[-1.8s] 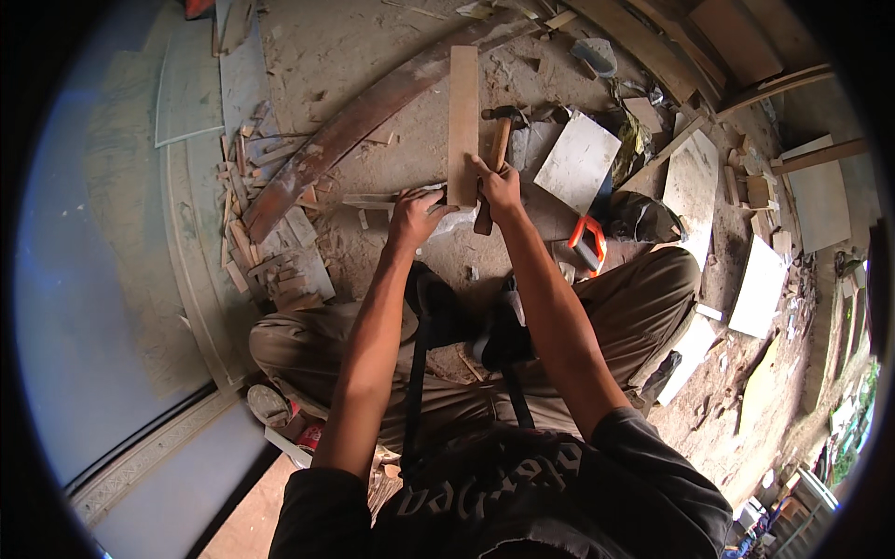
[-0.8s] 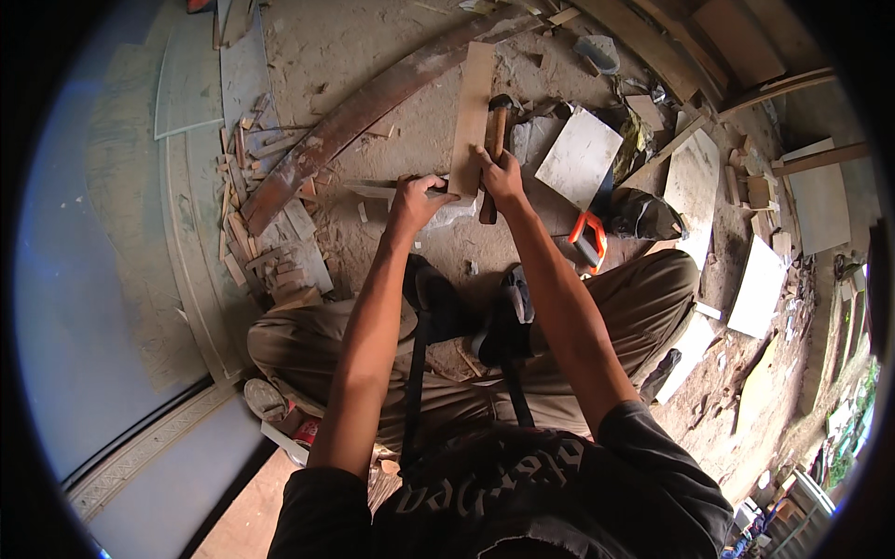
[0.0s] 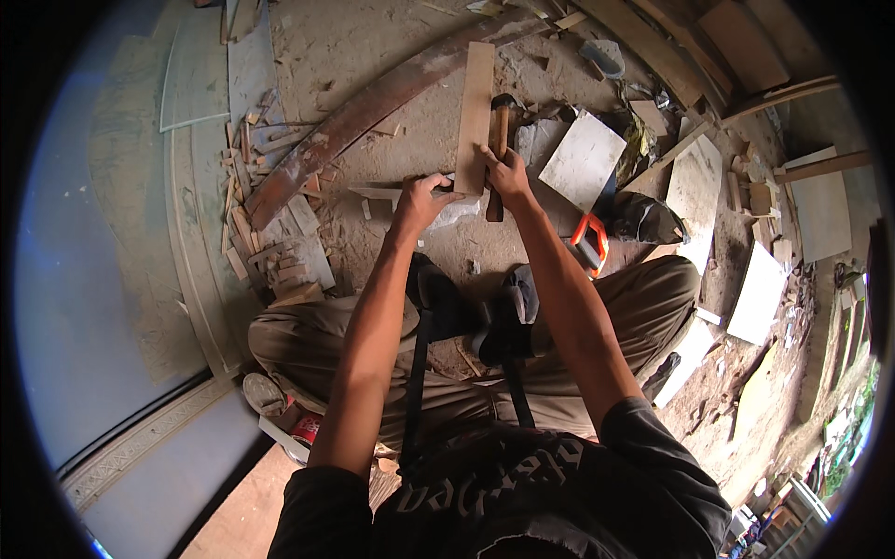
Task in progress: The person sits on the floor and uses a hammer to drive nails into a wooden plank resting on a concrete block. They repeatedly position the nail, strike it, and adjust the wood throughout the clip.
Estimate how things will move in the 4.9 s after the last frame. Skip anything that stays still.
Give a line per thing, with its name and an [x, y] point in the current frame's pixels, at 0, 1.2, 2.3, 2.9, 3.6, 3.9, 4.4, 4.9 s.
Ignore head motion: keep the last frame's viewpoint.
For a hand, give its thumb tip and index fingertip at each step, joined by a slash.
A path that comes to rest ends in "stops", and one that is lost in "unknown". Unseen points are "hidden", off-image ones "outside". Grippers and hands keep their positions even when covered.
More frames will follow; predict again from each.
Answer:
claw hammer with wooden handle: [501, 140] [539, 240] stops
narrow plywood plank: [474, 119] [468, 118] [451, 118] [459, 123] [447, 120] [439, 117] [370, 120] [252, 248]
white rectangular board: [389, 191] hidden [390, 211] [398, 211] [418, 206] [426, 205] [462, 215] [430, 231]
left hand: [460, 196]/[447, 184] [451, 204]/[441, 173] [451, 155]/[447, 163] [447, 163]/[434, 167] [444, 156]/[435, 164] [432, 147]/[424, 163] [358, 168]/[394, 171] [303, 298]/[336, 261]
right hand: [481, 145]/[483, 156] [552, 215]/[567, 215] [459, 202]/[467, 189] [635, 217]/[642, 217] [634, 218]/[638, 221] [657, 191]/[648, 197] [510, 262]/[500, 254] [458, 358]/[460, 345]

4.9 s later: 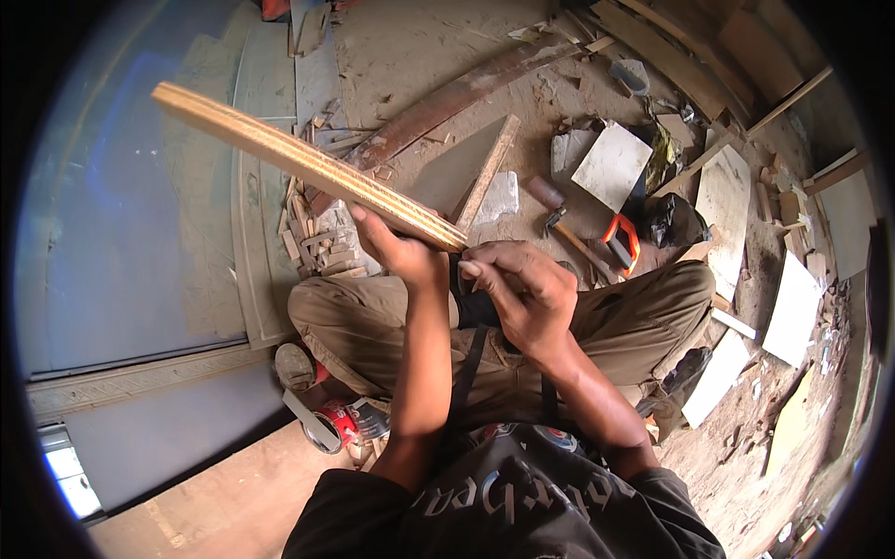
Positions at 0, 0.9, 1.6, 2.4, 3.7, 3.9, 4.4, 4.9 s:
narrow plywood plank: [319, 170] [283, 191] [290, 182] [484, 125] [490, 119] stops
white rectangular board: [461, 175] [434, 175] [444, 179] [436, 218] [433, 196] stops
left hand: [352, 214]/[383, 196] [341, 251]/[372, 212] [347, 243]/[380, 207] [495, 151]/[481, 162] [488, 185]/[483, 175] [493, 186]/[487, 175] [499, 185]/[492, 178] [504, 191]/[496, 183]
right hand: [476, 269]/[477, 251] [465, 280]/[478, 255] [468, 279]/[482, 256] [578, 226]/[576, 232] [502, 176]/[508, 176] [500, 175]/[507, 175] [497, 181]/[503, 180] [503, 177]/[510, 179]

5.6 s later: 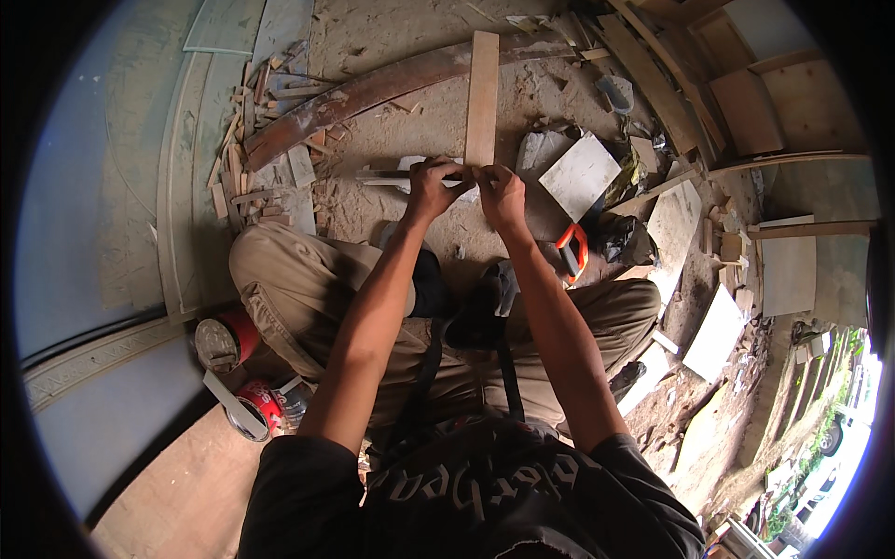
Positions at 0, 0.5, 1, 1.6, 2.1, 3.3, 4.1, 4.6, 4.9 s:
claw hammer with wooden handle: hidden hidden hidden [526, 230] [532, 222] [518, 202] [516, 204] [519, 199] [507, 202]
right hand: [477, 170]/[482, 173] [477, 171]/[482, 172] [477, 173]/[480, 173] [524, 261]/[536, 246] [518, 241]/[525, 240] [501, 238]/[496, 244] [501, 235]/[493, 247] stops

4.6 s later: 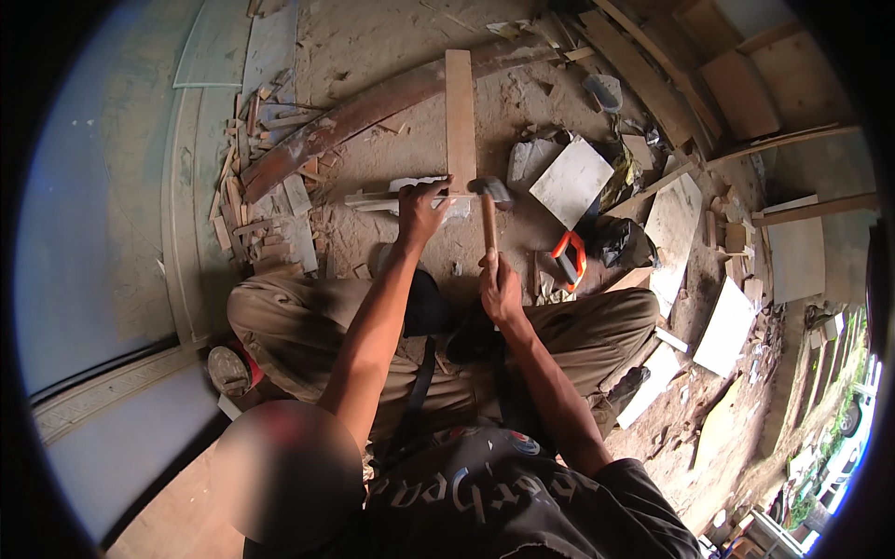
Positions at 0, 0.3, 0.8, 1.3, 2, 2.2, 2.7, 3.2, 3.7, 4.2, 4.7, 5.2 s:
claw hammer with wooden handle: [489, 224] [478, 228] [489, 224] [520, 236] [480, 240] [483, 236] [542, 216] [564, 225] [588, 244] [600, 263] [599, 265] [521, 310]
narrow plywood plank: [460, 122] [462, 118] [463, 123] [465, 122] [467, 118] [471, 125] [441, 169] [423, 191] [451, 173] [455, 171] [446, 181] [447, 134]
white rectangular board: [387, 197] [389, 197] [389, 201] [386, 201] [392, 197] [395, 203] [443, 251] [468, 264] [494, 290] [502, 296] [500, 303] [447, 278]
left hand: [454, 199]/[452, 178] [454, 201]/[453, 180] [455, 204]/[454, 183] [450, 210]/[436, 171] [451, 206]/[441, 171] [453, 201]/[443, 171] [434, 207]/[425, 205] [434, 212]/[434, 216] [447, 150]/[482, 177] [464, 157]/[463, 167] [451, 159]/[458, 184] [421, 159]/[448, 181]
right hand: [493, 253]/[488, 266] [487, 255]/[486, 267] [489, 253]/[486, 264] [502, 264]/[490, 274] [477, 269]/[485, 274] [481, 258]/[486, 272] [524, 237]/[518, 251] [540, 246]/[521, 247] [525, 290]/[535, 264] [532, 296]/[540, 284] [534, 303]/[541, 285] [513, 310]/[518, 286]

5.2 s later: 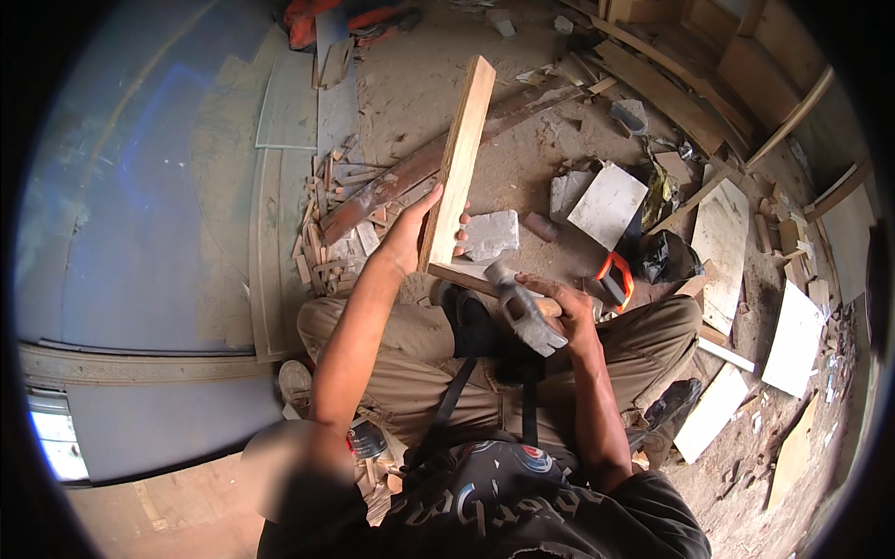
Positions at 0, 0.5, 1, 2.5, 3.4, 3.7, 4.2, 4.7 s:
claw hammer with wooden handle: [538, 307] [647, 270] [573, 247] [599, 239] [585, 262] [589, 265] [591, 266] [600, 265]
narrow plywood plank: [457, 165] [390, 167] [405, 182] [433, 148] [387, 154] [405, 151] [427, 150] [424, 155]
white rectangular board: [468, 279] [491, 277] [507, 304] [514, 284] [487, 257] [489, 261] stops
left hand: [437, 185]/[468, 204] [374, 221]/[424, 211] [389, 228]/[440, 224] [451, 266]/[470, 249] [426, 257]/[442, 247] [431, 261]/[447, 250] [432, 269]/[445, 247] [437, 270]/[440, 242]
right hand: [532, 309]/[532, 284] [610, 262]/[602, 257] [586, 257]/[561, 266] [583, 264]/[579, 282] [564, 265]/[561, 275] [564, 271]/[565, 273] [563, 272]/[566, 279] [576, 266]/[574, 278]

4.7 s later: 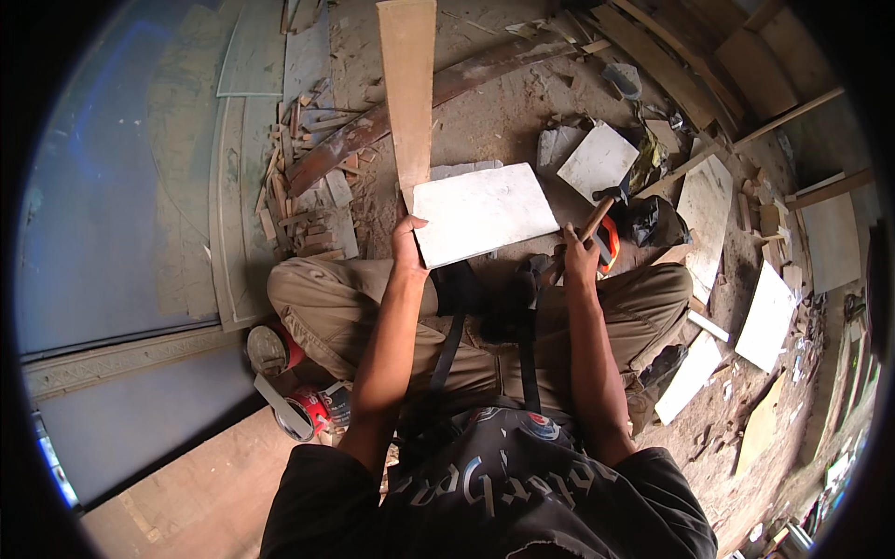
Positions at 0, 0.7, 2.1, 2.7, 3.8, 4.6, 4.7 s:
claw hammer with wooden handle: [593, 224] [571, 202] [592, 179] [598, 211] [627, 231] [601, 220] [587, 211]
narrow plywood plank: [410, 98] [353, 108] [478, 188] [510, 216] [590, 193] [522, 320] [510, 319]
white rectangular board: [484, 214] [483, 207] [520, 226] [428, 150] [482, 200] [454, 188] [455, 191]
left hand: [421, 223]/[422, 192] [416, 211]/[428, 196] [483, 264]/[486, 243] [412, 208]/[428, 178] [464, 227]/[474, 210] [454, 215]/[459, 204] [453, 216]/[458, 204]
right hand: [568, 223]/[564, 236] [556, 215]/[554, 233] [548, 219]/[557, 215] [573, 216]/[571, 219] [587, 223]/[583, 203] [572, 214]/[566, 209] [551, 217]/[546, 214]

